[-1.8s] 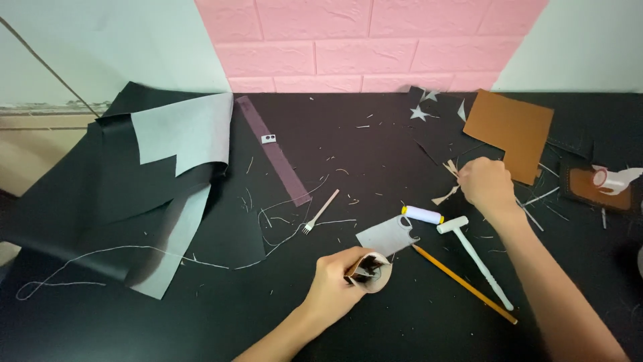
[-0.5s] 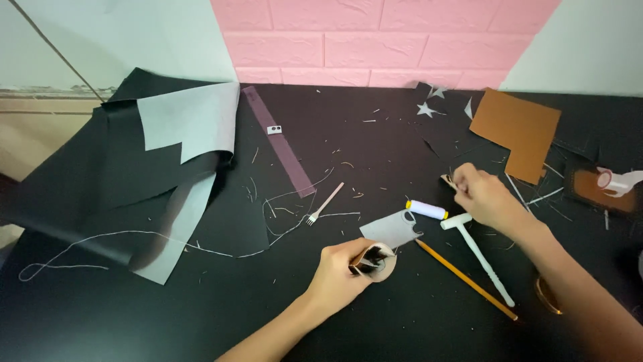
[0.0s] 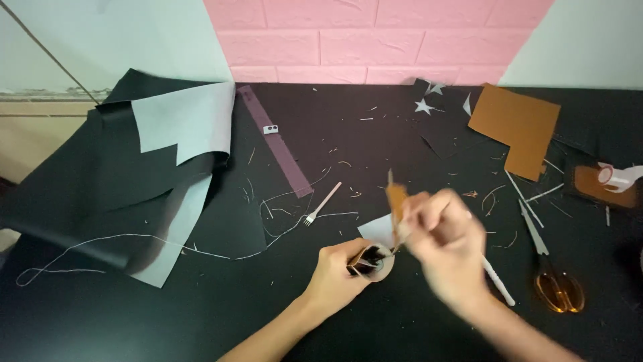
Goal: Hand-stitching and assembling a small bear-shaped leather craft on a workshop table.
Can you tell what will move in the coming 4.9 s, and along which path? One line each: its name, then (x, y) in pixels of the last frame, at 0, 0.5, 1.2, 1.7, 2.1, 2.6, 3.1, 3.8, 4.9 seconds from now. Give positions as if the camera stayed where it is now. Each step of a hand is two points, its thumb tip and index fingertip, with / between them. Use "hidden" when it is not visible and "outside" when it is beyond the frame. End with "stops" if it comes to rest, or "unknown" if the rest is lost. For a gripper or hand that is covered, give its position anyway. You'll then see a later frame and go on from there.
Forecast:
brown leather bear-shaped pouch: (372, 261) (360, 261) (361, 252) (363, 260) (357, 256) (359, 257) (359, 256) (362, 257) (352, 252)
bunch of small leather scraps: (397, 204) (383, 244) (373, 244) hidden hidden hidden hidden hidden hidden
left hand: (378, 268)/(382, 251) (373, 266)/(377, 253) (373, 260)/(378, 247) (379, 268)/(379, 251) (374, 257)/(372, 248) (375, 256)/(376, 248) (376, 256)/(368, 256) (379, 259)/(375, 251) (371, 252)/(362, 252)
right hand: (402, 225)/(432, 235) (384, 251)/(377, 273) (390, 261)/(365, 259) (401, 270)/(366, 259) (410, 265)/(367, 254) (412, 277)/(362, 249) (404, 267)/(356, 240) (380, 258)/(366, 247) (366, 251)/(352, 234)

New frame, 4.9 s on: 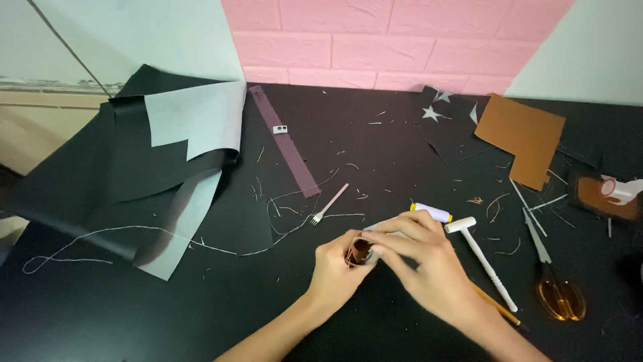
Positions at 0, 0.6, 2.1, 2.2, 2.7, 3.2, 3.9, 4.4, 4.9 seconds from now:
brown leather bear-shaped pouch: (361, 251) (370, 258) (376, 228) (374, 229) (367, 230) (358, 232) (377, 229) (356, 228) (350, 224)
left hand: (379, 252)/(369, 252) (375, 260)/(376, 240) (380, 253)/(349, 197) (382, 252)/(350, 201) (377, 250)/(354, 208) (356, 238)/(347, 217) (362, 236)/(357, 206) (348, 234)/(347, 211) (340, 228)/(342, 208)
right hand: (375, 250)/(362, 233) (377, 255)/(381, 261) (383, 239)/(388, 216) (393, 242)/(385, 217) (380, 243)/(377, 218) (363, 242)/(366, 221) (387, 224)/(384, 212) (364, 240)/(363, 216) (356, 237)/(355, 213)

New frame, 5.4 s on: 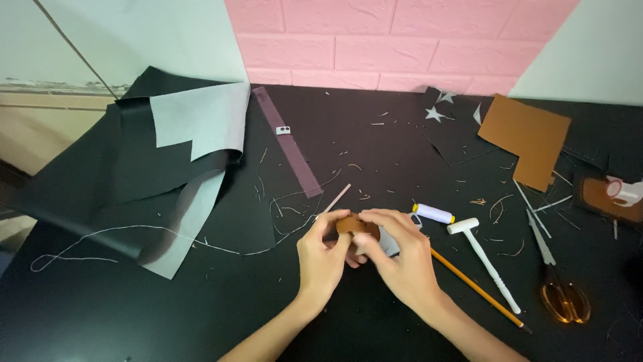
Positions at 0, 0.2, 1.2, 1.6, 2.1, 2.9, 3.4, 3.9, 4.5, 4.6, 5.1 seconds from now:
brown leather bear-shaped pouch: (356, 228) (357, 233) (370, 251) (358, 237) (361, 234) (365, 250) (364, 250) (377, 233) (365, 239) stops
left hand: (348, 232)/(351, 213) (348, 235)/(354, 217) (378, 257)/(366, 235) (367, 243)/(350, 224) (377, 259)/(369, 221) (385, 275)/(381, 235) (385, 274)/(379, 228) (384, 256)/(355, 201) (348, 217)/(357, 205) (353, 220)/(357, 206) (359, 238)/(355, 203)
right hand: (359, 237)/(360, 216) (360, 240)/(361, 223) (376, 245)/(368, 231) (394, 237)/(386, 223) (397, 234)/(395, 205) (389, 251)/(382, 232) (373, 249)/(371, 236) (384, 228)/(375, 217) (373, 231)/(365, 225) (376, 231)/(368, 224) (380, 229)/(372, 220)

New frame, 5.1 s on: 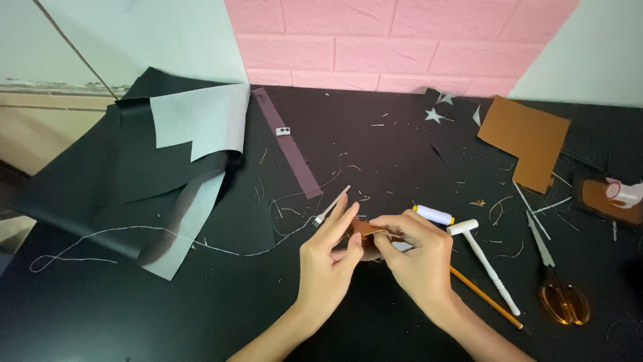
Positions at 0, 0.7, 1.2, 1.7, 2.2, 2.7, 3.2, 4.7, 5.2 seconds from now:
brown leather bear-shaped pouch: (368, 238) (363, 235) (347, 228) (359, 236) (378, 228) (352, 222) (353, 225) (361, 253) (361, 247)
left hand: (359, 239)/(356, 204) (351, 233)/(341, 201) (343, 227)/(347, 205) (351, 229)/(355, 208) (378, 262)/(374, 202) (346, 233)/(349, 201) (343, 229)/(344, 192) (349, 250)/(361, 213) (371, 252)/(368, 231)
right hand: (380, 231)/(373, 221) (367, 230)/(364, 225) (350, 253)/(346, 223) (360, 235)/(359, 221) (379, 220)/(380, 213) (350, 231)/(356, 217) (349, 228)/(355, 213) (362, 241)/(354, 248) (368, 243)/(365, 246)

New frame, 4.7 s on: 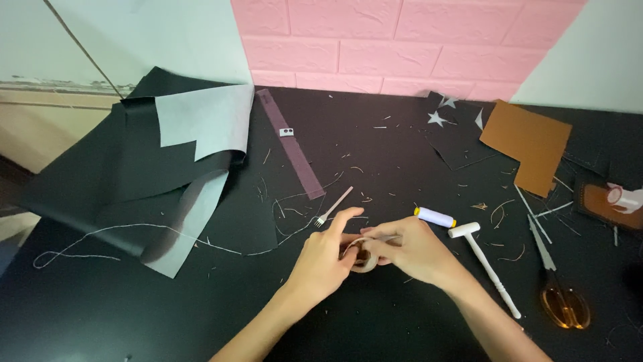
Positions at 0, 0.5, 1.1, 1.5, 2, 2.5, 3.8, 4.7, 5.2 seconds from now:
brown leather bear-shaped pouch: (362, 253) (362, 248) (365, 244) (357, 251) (354, 253) (357, 252) (367, 253) (372, 245) (359, 238)
left hand: (350, 251)/(362, 214) (372, 253)/(369, 233) (357, 237)/(356, 227) (353, 246)/(356, 238) (352, 250)/(354, 237) (363, 250)/(361, 239) (356, 277)/(364, 244) (365, 241)/(363, 229) (366, 234)/(357, 211)
right hand: (363, 242)/(355, 249) (369, 244)/(366, 247) (374, 241)/(371, 237) (367, 247)/(362, 239) (356, 256)/(357, 246) (369, 249)/(367, 248) (372, 251)/(375, 243) (380, 236)/(382, 230) (369, 225)/(364, 216)

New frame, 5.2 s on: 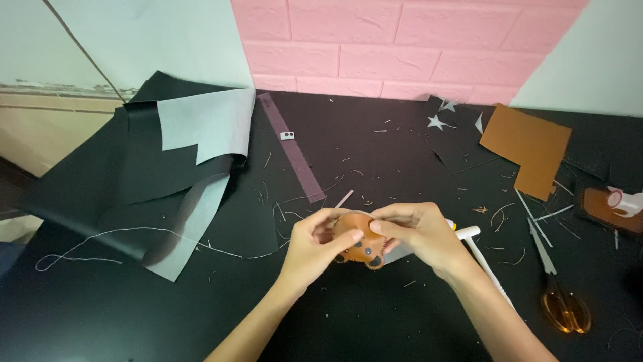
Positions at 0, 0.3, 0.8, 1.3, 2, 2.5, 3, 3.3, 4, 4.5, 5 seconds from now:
brown leather bear-shaped pouch: (360, 240) (356, 242) (354, 230) (353, 232) (354, 248) (363, 267) (367, 254) (371, 245) (374, 244) (373, 247) (379, 250)
thin grey leather strip: (556, 213) (556, 213) (556, 213) (556, 213) (556, 213) (556, 213) (556, 213) (556, 213) (556, 213) (544, 209) (537, 165)
left hand: (366, 237)/(357, 214) (362, 243)/(350, 214) (359, 244)/(339, 208) (356, 239)/(344, 238) (349, 220)/(344, 211) (358, 242)/(357, 224) (355, 242)/(360, 237) (357, 242)/(360, 238) (358, 242)/(361, 239) (359, 245)/(361, 242) (351, 245)/(363, 241)
right hand: (370, 228)/(364, 219) (365, 236)/(365, 229) (367, 231)/(365, 227) (362, 231)/(360, 230) (370, 241)/(365, 242) (368, 245)/(359, 246) (378, 253)/(368, 246) (523, 188)/(502, 172) (559, 232)/(555, 195) (543, 215)/(546, 217) (551, 187)/(552, 199)

